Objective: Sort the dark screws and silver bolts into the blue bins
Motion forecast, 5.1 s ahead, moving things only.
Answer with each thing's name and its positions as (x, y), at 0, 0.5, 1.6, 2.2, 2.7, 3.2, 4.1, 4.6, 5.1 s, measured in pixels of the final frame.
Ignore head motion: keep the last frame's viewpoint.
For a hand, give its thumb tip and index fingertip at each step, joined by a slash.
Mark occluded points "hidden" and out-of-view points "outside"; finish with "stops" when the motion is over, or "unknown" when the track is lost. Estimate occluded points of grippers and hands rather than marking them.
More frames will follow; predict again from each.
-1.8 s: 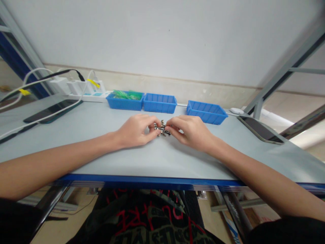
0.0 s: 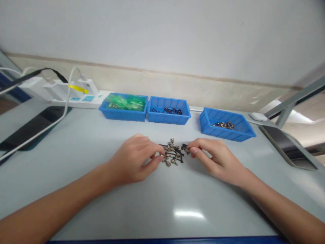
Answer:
dark screw: (186, 150) (185, 152) (179, 174) (179, 178) (177, 176) (175, 173) (177, 170) (181, 105) hidden
left hand: (159, 156)/(163, 155) (159, 162)/(163, 163) (172, 175)/(168, 174) (177, 183)/(167, 181) (171, 177)/(169, 179) (172, 177)/(173, 175) (171, 171)/(170, 170) (156, 145)/(159, 143) (158, 149)/(164, 146)
right hand: (192, 149)/(189, 155) (190, 155)/(188, 156) (183, 180)/(179, 174) (183, 182)/(181, 178) (181, 183)/(179, 176) (182, 179)/(184, 179) (185, 175)/(180, 171) (186, 112)/(185, 109) (193, 147)/(185, 143)

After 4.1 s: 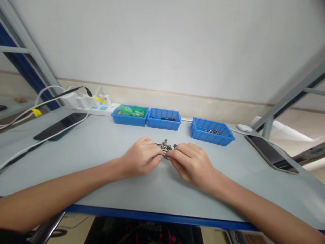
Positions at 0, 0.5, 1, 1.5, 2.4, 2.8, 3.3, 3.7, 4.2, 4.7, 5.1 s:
dark screw: (166, 157) (171, 111) hidden hidden hidden hidden hidden hidden hidden hidden hidden
left hand: (161, 156)/(161, 159) (152, 141)/(155, 140) (153, 145)/(159, 144) (154, 147)/(158, 144) (156, 149)/(161, 148) (153, 149)/(157, 149) (152, 149)/(154, 151) (153, 152)/(155, 153) (151, 144)/(153, 146) (150, 148)/(157, 149) (163, 155)/(163, 162)
right hand: (171, 158)/(168, 158) (174, 115)/(174, 114) (182, 145)/(176, 143) (183, 144)/(182, 147) (174, 152)/(169, 152) (168, 161)/(160, 161) (164, 162)/(155, 159) (167, 162)/(156, 158) (173, 162)/(160, 159) (172, 163)/(160, 159) (170, 158)/(165, 160)

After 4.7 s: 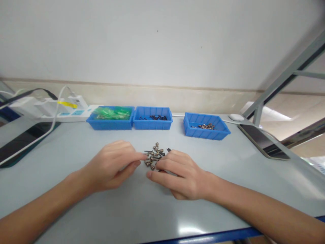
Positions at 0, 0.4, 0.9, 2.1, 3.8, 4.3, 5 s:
dark screw: hidden hidden hidden hidden hidden (162, 172) (159, 166)
left hand: (136, 162)/(146, 161) (152, 170)/(154, 177) unknown
right hand: (165, 180)/(150, 176) (163, 170)/(156, 174) (154, 172)/(154, 177) (154, 162)/(152, 161) unknown

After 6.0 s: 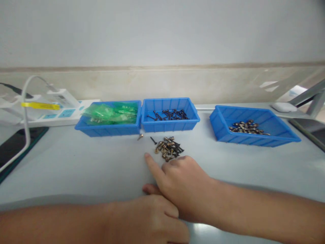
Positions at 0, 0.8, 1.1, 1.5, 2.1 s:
dark screw: (196, 203) (191, 181) (189, 177) (189, 182) (190, 177)
left hand: outside (183, 174)/(182, 185) (181, 177)/(180, 186) (181, 178)/(176, 193) (181, 177)/(182, 183)
right hand: (147, 184)/(146, 155) (194, 183)/(192, 183) (194, 179)/(192, 181) (194, 181)/(192, 187) (195, 176)/(190, 177)

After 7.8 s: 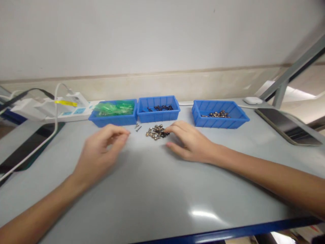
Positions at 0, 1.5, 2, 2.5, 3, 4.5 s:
dark screw: (139, 128) (139, 128) (143, 135) hidden hidden hidden
left hand: (126, 135)/(127, 134) (136, 136)/(132, 132) (139, 136)/(139, 137) (149, 145)/(148, 143) (147, 144)/(146, 143) (149, 147)/(149, 142)
right hand: (169, 145)/(165, 136) (153, 143)/(150, 137) (152, 146)/(149, 133) (155, 143)/(154, 142) stops

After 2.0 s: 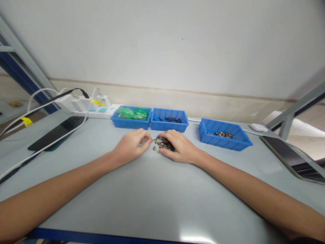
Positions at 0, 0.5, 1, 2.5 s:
left hand: (150, 140)/(150, 141) (158, 149)/(157, 147) stops
right hand: (160, 151)/(159, 139) (164, 148)/(162, 148) stops

